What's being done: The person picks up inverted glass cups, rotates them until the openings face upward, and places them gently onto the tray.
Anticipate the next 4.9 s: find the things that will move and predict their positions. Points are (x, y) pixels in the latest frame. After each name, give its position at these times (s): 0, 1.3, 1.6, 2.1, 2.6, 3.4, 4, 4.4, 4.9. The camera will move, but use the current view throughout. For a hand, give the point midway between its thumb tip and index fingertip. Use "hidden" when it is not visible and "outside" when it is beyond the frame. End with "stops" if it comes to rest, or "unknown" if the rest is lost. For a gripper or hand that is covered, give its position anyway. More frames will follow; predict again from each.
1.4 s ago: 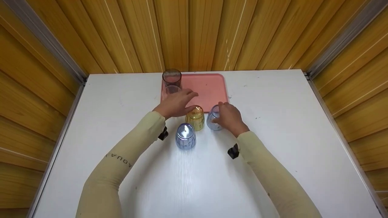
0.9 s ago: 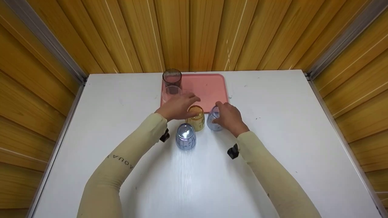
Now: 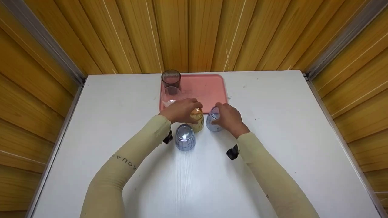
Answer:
amber glass cup: (196, 119) (195, 118) (195, 117) (196, 115) (197, 113) (198, 111) stops
left hand: (204, 119) (201, 116) (201, 114) (202, 111) stops
right hand: (217, 117) (209, 116) (207, 116) (204, 116) (202, 116) stops

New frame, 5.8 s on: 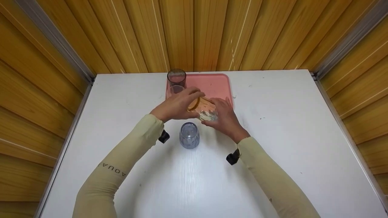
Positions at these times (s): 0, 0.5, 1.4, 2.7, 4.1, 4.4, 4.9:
right hand: (208, 112) (208, 113) (209, 114) (208, 109) (210, 103) stops

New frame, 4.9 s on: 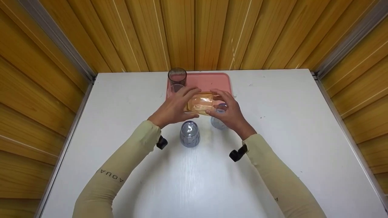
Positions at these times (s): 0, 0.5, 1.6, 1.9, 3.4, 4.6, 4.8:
left hand: (204, 106) (201, 109) (202, 134) (204, 134) (197, 131) (193, 128) (194, 128)

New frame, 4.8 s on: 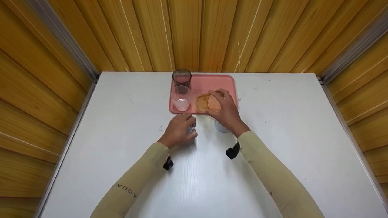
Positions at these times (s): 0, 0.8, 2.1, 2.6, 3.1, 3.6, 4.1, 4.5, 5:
right hand: (210, 103) (207, 104) (203, 105) (202, 104) (201, 104) (200, 103) (199, 102) (199, 100) (198, 99)

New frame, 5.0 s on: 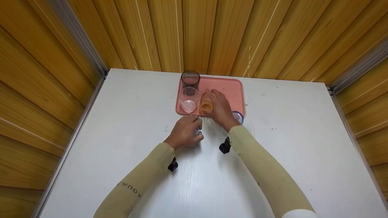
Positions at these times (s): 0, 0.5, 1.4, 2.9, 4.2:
right hand: (206, 102) (206, 100) (207, 99) (211, 99) (218, 101)

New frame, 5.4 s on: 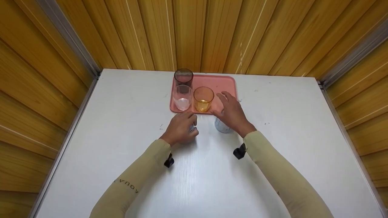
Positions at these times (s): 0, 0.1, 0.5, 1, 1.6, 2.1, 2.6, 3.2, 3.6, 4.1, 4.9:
pale blue glass cup: (222, 124) (222, 124) (222, 124) (222, 124) (223, 120) (224, 121) (225, 120) stops
left hand: (199, 129) (199, 129) (199, 129) (199, 129) (200, 128) (200, 128) (203, 129) (207, 130) (208, 130) (213, 126) (216, 122)
right hand: (217, 105) (217, 106) (219, 110) (221, 113) (223, 118) (225, 117) (226, 116) (228, 113) stops

